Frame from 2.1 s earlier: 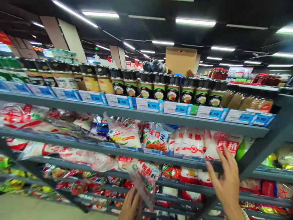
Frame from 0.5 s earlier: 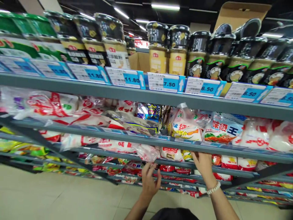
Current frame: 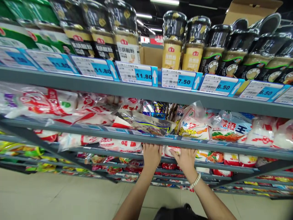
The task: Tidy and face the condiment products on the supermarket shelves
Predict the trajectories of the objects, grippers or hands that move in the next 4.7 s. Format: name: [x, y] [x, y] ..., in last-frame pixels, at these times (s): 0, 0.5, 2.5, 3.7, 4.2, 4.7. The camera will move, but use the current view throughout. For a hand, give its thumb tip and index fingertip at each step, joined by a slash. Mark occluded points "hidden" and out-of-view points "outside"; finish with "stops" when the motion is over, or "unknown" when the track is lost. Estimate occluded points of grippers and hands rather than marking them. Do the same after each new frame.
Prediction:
blue and silver foil packet: [147, 124] [147, 124] [147, 124] [147, 124] [150, 123] [154, 118]
light blue and orange seasoning bag: [230, 129] [230, 129] [224, 129] stops
left hand: [160, 145]/[158, 142] [164, 146]/[161, 142] [233, 142]/[242, 130] [191, 142]/[197, 132] [150, 134]/[144, 129] [151, 125]/[152, 113]
right hand: [171, 150]/[180, 145] [171, 155]/[177, 147] [253, 150]/[263, 133] unknown

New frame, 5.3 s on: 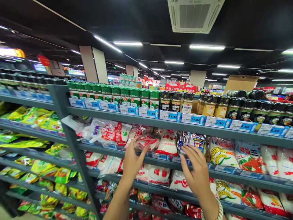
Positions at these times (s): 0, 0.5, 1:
left hand: [147, 145]/[137, 138] [146, 129]/[144, 130] [159, 144]/[161, 137]
right hand: [183, 157]/[181, 148] [161, 161]/[171, 149] [165, 163]/[167, 151]

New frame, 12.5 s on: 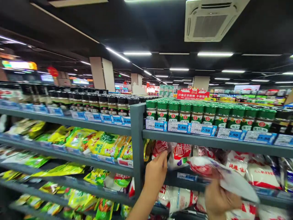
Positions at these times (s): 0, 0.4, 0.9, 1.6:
crinkled red-and-white seasoning bag: [237, 164] [237, 164] [237, 164] [229, 160]
left hand: [163, 156]/[165, 151] [172, 162]/[173, 154] [182, 157]/[172, 149] [216, 163]/[205, 153]

